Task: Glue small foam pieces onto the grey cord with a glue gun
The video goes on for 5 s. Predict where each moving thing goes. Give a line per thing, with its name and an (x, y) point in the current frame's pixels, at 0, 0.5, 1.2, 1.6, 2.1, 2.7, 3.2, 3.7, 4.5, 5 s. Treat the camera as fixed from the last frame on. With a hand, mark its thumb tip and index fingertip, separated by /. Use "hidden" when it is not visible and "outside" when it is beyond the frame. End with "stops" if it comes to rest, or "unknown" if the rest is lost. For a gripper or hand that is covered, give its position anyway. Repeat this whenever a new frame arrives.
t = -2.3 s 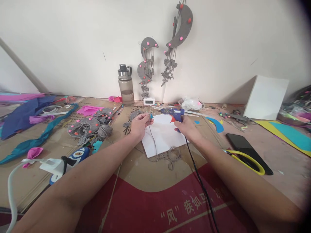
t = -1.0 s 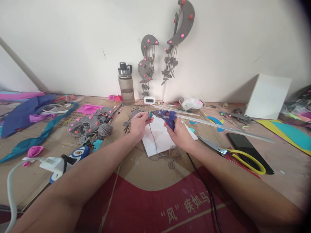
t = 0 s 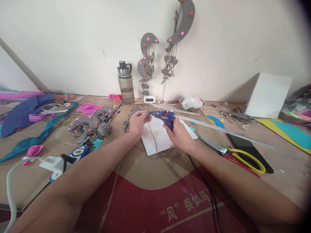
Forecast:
small blue foam piece: (149, 114) (150, 115) (152, 113) (156, 116) (158, 114) (160, 117) (161, 118) (161, 118) (162, 120) (149, 112)
grey cord: (164, 153) (165, 153) (166, 153) (166, 152) (166, 151) (167, 152) (167, 153) (167, 152) (167, 152) (173, 151)
left hand: (149, 111)/(147, 113) (151, 112)/(148, 114) (151, 113)/(151, 113) (156, 117)/(157, 117) (156, 114)/(156, 115) (159, 115)/(159, 115) (160, 116)/(160, 117) (161, 116)/(161, 118) (164, 118)/(163, 120) (151, 110)/(149, 112)

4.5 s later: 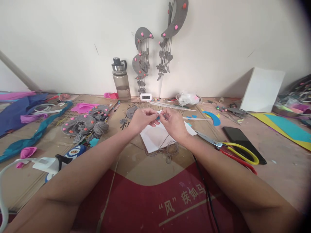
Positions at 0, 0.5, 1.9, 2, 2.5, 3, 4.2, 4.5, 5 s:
blue hot glue gun: (157, 116) (157, 116) (172, 110) (171, 106) (163, 108) stops
small blue foam piece: (159, 117) (146, 110) (148, 113) (147, 111) (143, 108) stops
grey cord: (164, 149) (170, 148) (159, 155) stops
left hand: (161, 115)/(159, 116) (147, 108)/(145, 109) (147, 111)/(146, 112) (146, 110)/(144, 111) (142, 106)/(140, 108) stops
right hand: (161, 115)/(160, 117) (159, 115)/(158, 121) (172, 118)/(173, 117) (170, 117)/(170, 113) (161, 118)/(160, 115) stops

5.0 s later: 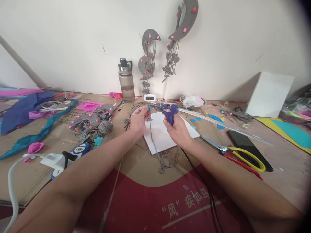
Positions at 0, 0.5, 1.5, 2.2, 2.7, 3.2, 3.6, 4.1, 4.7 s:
blue hot glue gun: (168, 111) (174, 115) hidden hidden hidden hidden hidden hidden (176, 119)
small blue foam piece: (150, 108) (149, 108) (160, 113) (162, 115) (165, 115) (165, 117) (163, 117) (165, 117) (155, 112)
left hand: (149, 107)/(147, 109) (148, 107)/(146, 109) (159, 112)/(158, 113) (161, 114)/(160, 116) (165, 115)/(164, 116) (164, 118)/(166, 119) (163, 116)/(163, 117) (164, 120)/(166, 118) (155, 112)/(155, 112)
right hand: (165, 120)/(165, 116) (173, 119)/(177, 123) (165, 114)/(166, 116) (166, 114)/(168, 118) (168, 114)/(168, 116) (168, 117)/(166, 119) (166, 116)/(164, 115) (168, 117)/(166, 119) (159, 124)/(156, 127)

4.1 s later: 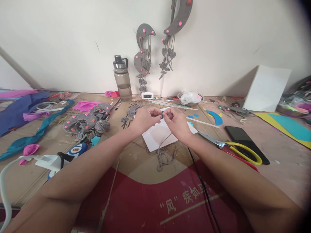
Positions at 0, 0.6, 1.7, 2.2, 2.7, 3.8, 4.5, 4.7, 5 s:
blue hot glue gun: hidden (173, 116) (170, 115) (172, 104) (164, 112) stops
small blue foam piece: (162, 115) (152, 110) (150, 110) (147, 110) stops
grey cord: (162, 152) (164, 155) (156, 155) stops
left hand: (161, 117)/(163, 116) (152, 109)/(152, 110) (149, 109)/(147, 111) (147, 108)/(145, 110) (145, 107)/(142, 108) (148, 107)/(145, 110) (148, 108)/(146, 110) (149, 109)/(146, 110) (147, 107)/(145, 108)
right hand: (164, 114)/(163, 116) (156, 121)/(153, 125) (171, 121)/(177, 118) (169, 114)/(168, 110) (162, 120)/(161, 116) stops

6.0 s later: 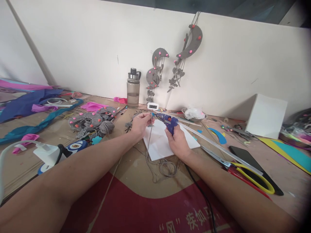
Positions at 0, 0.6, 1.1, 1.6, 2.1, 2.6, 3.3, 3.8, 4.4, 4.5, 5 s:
blue hot glue gun: (170, 122) (177, 118) (172, 125) hidden hidden hidden hidden hidden hidden hidden hidden
small blue foam piece: (153, 115) (152, 114) (160, 120) (163, 123) (165, 123) (165, 123) (166, 125) (167, 126) (167, 126) (168, 126) (165, 124)
grey cord: (159, 165) (159, 165) (159, 164) (160, 164) (163, 164) (165, 163) stops
left hand: (154, 114)/(152, 115) (152, 114)/(150, 114) (159, 119)/(158, 120) (162, 123)/(163, 123) (165, 123)/(164, 122) (165, 122)/(164, 123) (167, 124)/(164, 125) (169, 126)/(166, 126) (166, 127)/(168, 127) (166, 128)/(169, 127) (164, 125)/(164, 124)
right hand: (167, 129)/(167, 124) (172, 124)/(172, 123) (174, 125)/(179, 132) (162, 126)/(166, 125) (168, 125)/(168, 127) (168, 124)/(169, 128) (169, 124)/(171, 128) (170, 125)/(169, 127) (169, 126)/(169, 128) (169, 126)/(169, 128) (167, 127)/(169, 124)

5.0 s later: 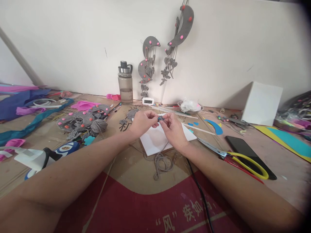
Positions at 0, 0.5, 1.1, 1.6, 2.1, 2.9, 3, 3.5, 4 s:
blue hot glue gun: hidden hidden hidden (161, 117) (161, 117) (171, 116) (173, 114) (193, 82) (186, 111)
small blue foam piece: (160, 119) (160, 119) (162, 121) (153, 115) (150, 110) (150, 116) (149, 116) (150, 116) (152, 119)
left hand: (159, 120)/(158, 119) (160, 118)/(159, 118) (163, 121)/(162, 120) (154, 113)/(153, 114) (150, 107)/(148, 109) (151, 113)/(149, 115) (151, 113)/(148, 115) (151, 114)/(149, 116) (154, 116)/(152, 117)
right hand: (162, 122)/(163, 119) (163, 120)/(163, 120) (164, 121)/(164, 123) (161, 121)/(159, 124) (164, 116)/(161, 121) (172, 123)/(172, 125) (172, 121)/(172, 121) (185, 97)/(190, 87) (185, 119)/(186, 114)

